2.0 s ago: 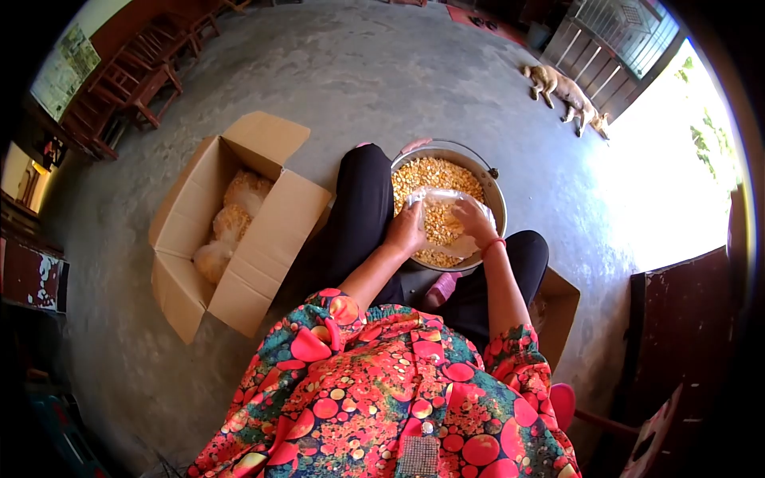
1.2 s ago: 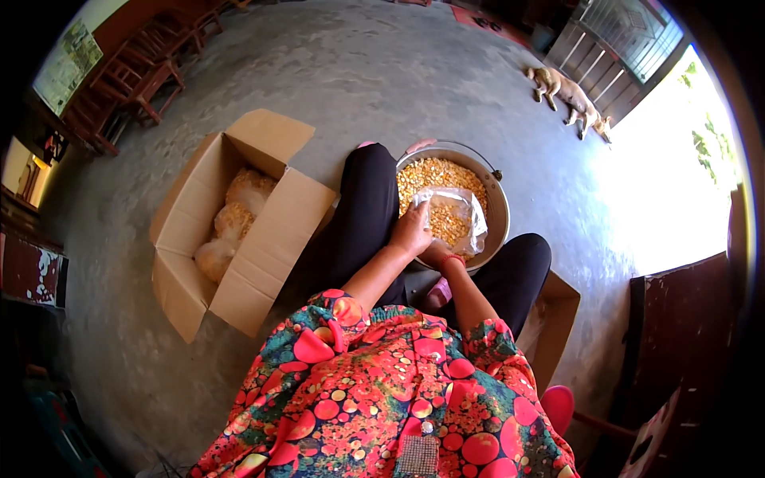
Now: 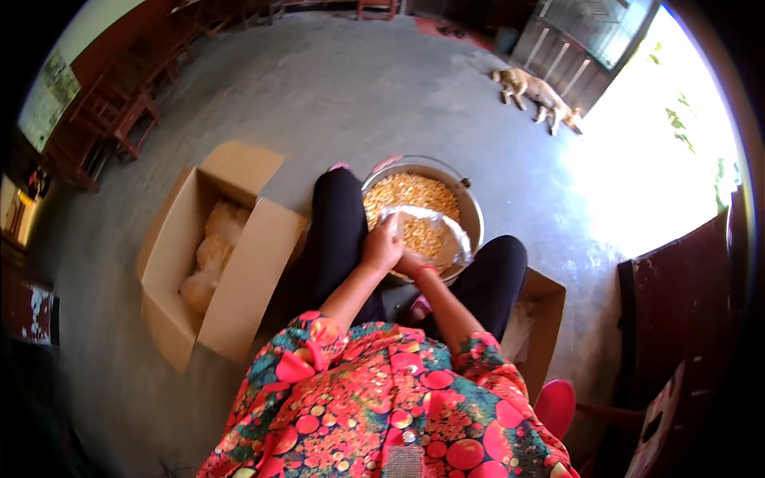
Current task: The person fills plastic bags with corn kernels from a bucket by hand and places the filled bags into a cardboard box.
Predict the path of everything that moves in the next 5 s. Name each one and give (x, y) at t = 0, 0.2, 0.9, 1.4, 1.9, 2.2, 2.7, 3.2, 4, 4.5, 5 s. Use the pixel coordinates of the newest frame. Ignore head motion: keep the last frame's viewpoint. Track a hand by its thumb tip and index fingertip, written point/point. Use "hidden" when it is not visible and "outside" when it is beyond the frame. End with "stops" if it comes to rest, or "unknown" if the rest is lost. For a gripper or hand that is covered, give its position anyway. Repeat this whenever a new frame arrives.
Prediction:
clear plastic bag of corn kernels: (426, 235) (428, 233) (423, 236) (425, 240) (417, 238) (419, 246) (421, 244) (427, 243) (439, 230) stops
left hand: (394, 236)/(397, 213) (395, 237)/(399, 213) (397, 245)/(396, 216) (402, 259)/(400, 255) (395, 245)/(396, 220) (397, 244)/(396, 227) (392, 247)/(404, 231) (388, 247)/(407, 230) (406, 228)/(415, 217) (411, 233)/(411, 236) (408, 220)/(410, 225)
right hand: (382, 257)/(378, 246) (378, 263)/(377, 257) (407, 258)/(403, 256) (430, 249)/(427, 238) (418, 247)/(415, 241) (451, 233)/(442, 232) (452, 229)/(441, 231) (469, 222)/(456, 223) (405, 262)/(399, 260) (397, 272)/(398, 267) (432, 241)/(429, 236)

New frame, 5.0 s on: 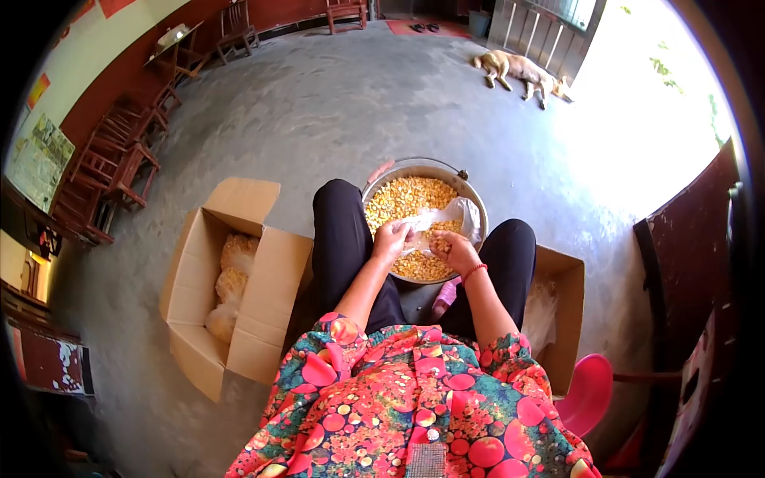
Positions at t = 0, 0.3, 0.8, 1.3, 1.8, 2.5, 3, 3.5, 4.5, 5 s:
left hand: (409, 223)/(413, 227) (413, 225)/(414, 228) (418, 235)/(417, 239) (415, 234)/(417, 240) (413, 230)/(413, 238) (421, 232)/(420, 232) (408, 225)/(408, 231) stops
right hand: (437, 239)/(433, 235) (440, 240)/(434, 242) (410, 275)/(411, 274) (423, 275)/(416, 262) (438, 237)/(434, 238) (404, 274)/(401, 271) (413, 262)/(412, 267) (443, 237)/(444, 226) (417, 275)/(421, 274) (423, 252)/(421, 260)

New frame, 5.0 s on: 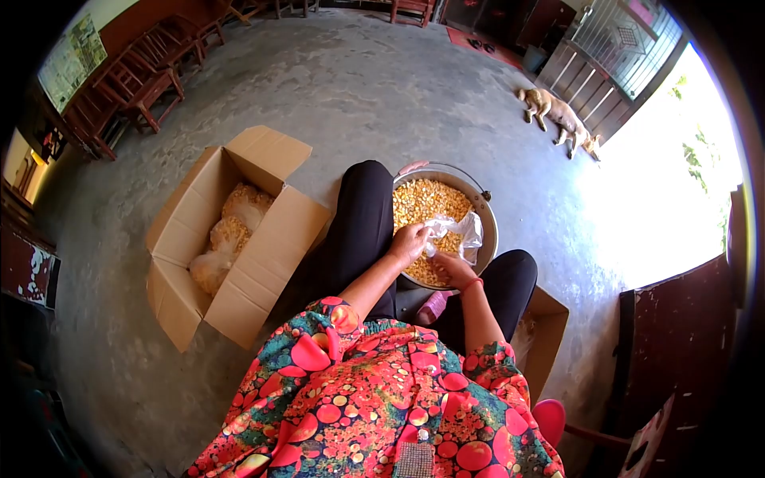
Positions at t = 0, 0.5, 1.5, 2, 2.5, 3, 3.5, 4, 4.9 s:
right hand: (433, 257)/(428, 264) (451, 254)/(459, 242) (411, 278)/(409, 275) (435, 254)/(432, 261) (463, 244)/(459, 237) (416, 267)/(413, 261) (411, 276)/(412, 276) (423, 261)/(422, 268) (457, 244)/(450, 246)

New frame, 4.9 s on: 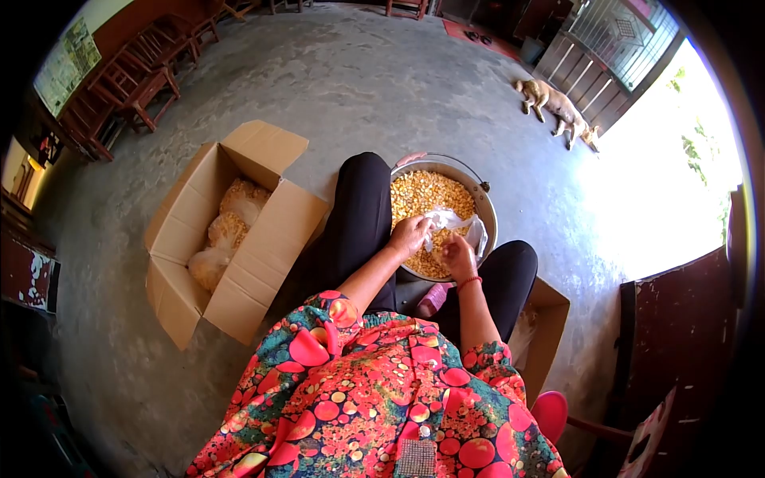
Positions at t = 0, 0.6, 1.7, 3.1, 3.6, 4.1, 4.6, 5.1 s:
left hand: (429, 219)/(432, 228) (429, 219)/(432, 227) (429, 219)/(432, 226) (429, 218)/(431, 220) (434, 228)/(417, 211) (427, 245)/(423, 228) (431, 243)/(427, 230) unknown
right hand: (457, 235)/(450, 237) (407, 269)/(406, 262) (458, 235)/(457, 229) (434, 247)/(431, 248) (465, 233)/(462, 225) (554, 473)/outside outside unknown

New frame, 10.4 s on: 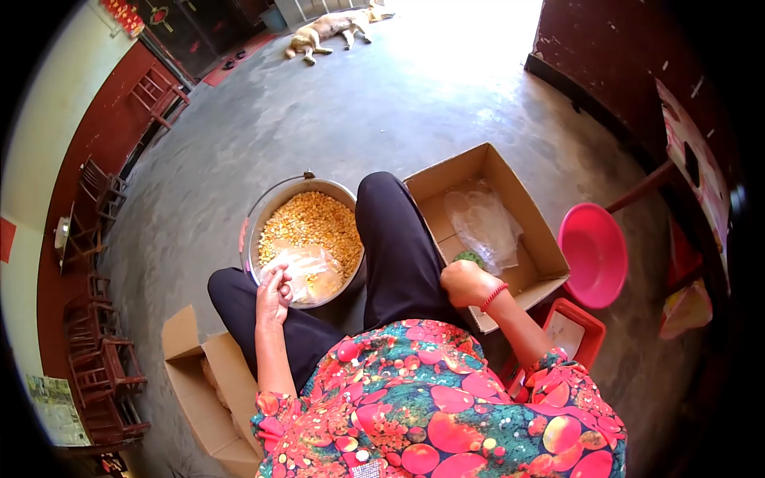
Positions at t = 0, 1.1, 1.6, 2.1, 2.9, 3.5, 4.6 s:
left hand: (280, 271)/(284, 267) (270, 275)/(264, 265) (274, 279)/(268, 268) (275, 279)/(271, 268) (269, 278)/(270, 267) (102, 363)/(98, 324) outside
right hand: (451, 291)/(454, 287) (344, 247)/(347, 241) (345, 259)/(346, 254) (319, 273)/(323, 276) (344, 263)/(346, 256) (352, 271)/(351, 265) (340, 266)/(344, 262)

